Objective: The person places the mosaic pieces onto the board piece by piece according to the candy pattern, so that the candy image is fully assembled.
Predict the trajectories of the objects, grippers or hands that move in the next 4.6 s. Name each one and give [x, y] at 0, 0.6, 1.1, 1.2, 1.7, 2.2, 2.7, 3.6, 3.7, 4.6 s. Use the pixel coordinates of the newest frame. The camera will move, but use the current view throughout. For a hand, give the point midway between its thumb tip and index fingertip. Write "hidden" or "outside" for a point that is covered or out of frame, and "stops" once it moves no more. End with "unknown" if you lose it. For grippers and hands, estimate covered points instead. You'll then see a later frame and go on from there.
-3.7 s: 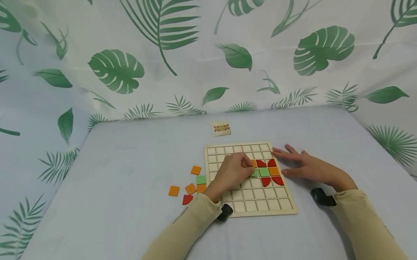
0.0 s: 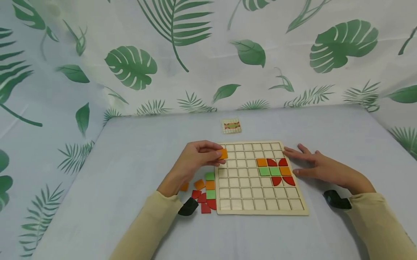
orange square tile: [223, 154] [252, 155] [264, 172] [265, 176] [267, 179] stops
left hand: [228, 152] [257, 155] [269, 171] [270, 173] [271, 176] [273, 176] [272, 176] [249, 150] [241, 143] [212, 155]

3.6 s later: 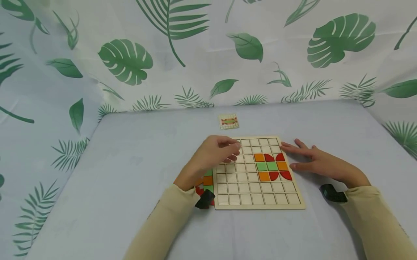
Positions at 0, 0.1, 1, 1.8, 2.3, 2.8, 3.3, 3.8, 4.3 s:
orange square tile: [197, 181] [197, 181] [197, 181] [198, 179] [194, 168] [197, 151] [209, 138] [236, 131] [243, 141]
left hand: [247, 146] [239, 139] [210, 151] [204, 175] [200, 167] [206, 150] [215, 136] [241, 130] [248, 139]

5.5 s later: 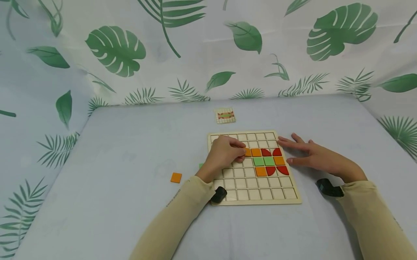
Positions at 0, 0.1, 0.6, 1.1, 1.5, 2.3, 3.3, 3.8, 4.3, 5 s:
green square tile: [201, 166] [201, 166] [201, 166] [201, 166] [201, 166] [201, 166] [204, 169] [206, 157] [221, 146] [243, 155]
left hand: [253, 149] [253, 149] [251, 150] [252, 145] [243, 124] [211, 161] [211, 169] [212, 155] [225, 146] [248, 154]

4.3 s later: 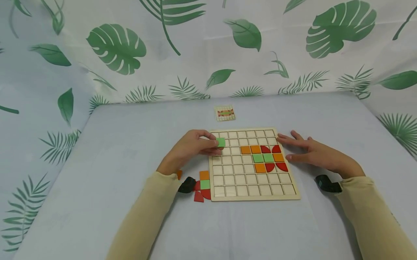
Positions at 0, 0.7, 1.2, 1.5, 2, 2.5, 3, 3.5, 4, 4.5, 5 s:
green square tile: [220, 143] [243, 152] [247, 159] stops
orange square tile: [179, 174] [179, 174] [179, 174] [179, 174] [179, 174] [179, 174] [179, 174] [179, 174] [175, 173] [175, 166] [185, 155]
left hand: [225, 143] [247, 151] [251, 155] [252, 156] [252, 156] [248, 145] [205, 143] [184, 168] [185, 173] [182, 163] [190, 152]

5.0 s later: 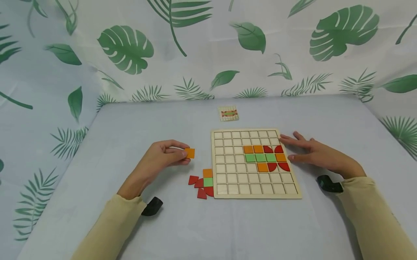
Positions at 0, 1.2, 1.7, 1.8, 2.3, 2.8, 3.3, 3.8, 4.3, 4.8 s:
orange square tile: [190, 153] [241, 144] [250, 162] [250, 165] stops
left hand: [195, 150] [245, 143] [255, 160] [256, 161] [258, 164] [259, 164] [259, 164] [257, 162] [251, 147] [226, 142]

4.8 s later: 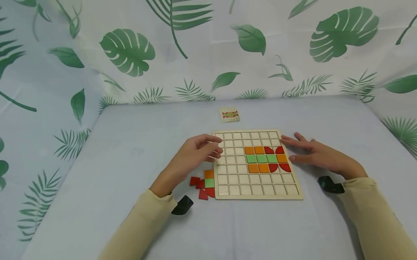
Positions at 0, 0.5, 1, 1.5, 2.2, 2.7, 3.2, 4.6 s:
red quarter-circle tile: [195, 181] [195, 181] [195, 178] [193, 167] [194, 150] [208, 136] [227, 128] [242, 149]
left hand: [227, 143] [210, 158] [201, 175] [199, 169] [199, 151] [212, 138] [232, 131] [240, 153]

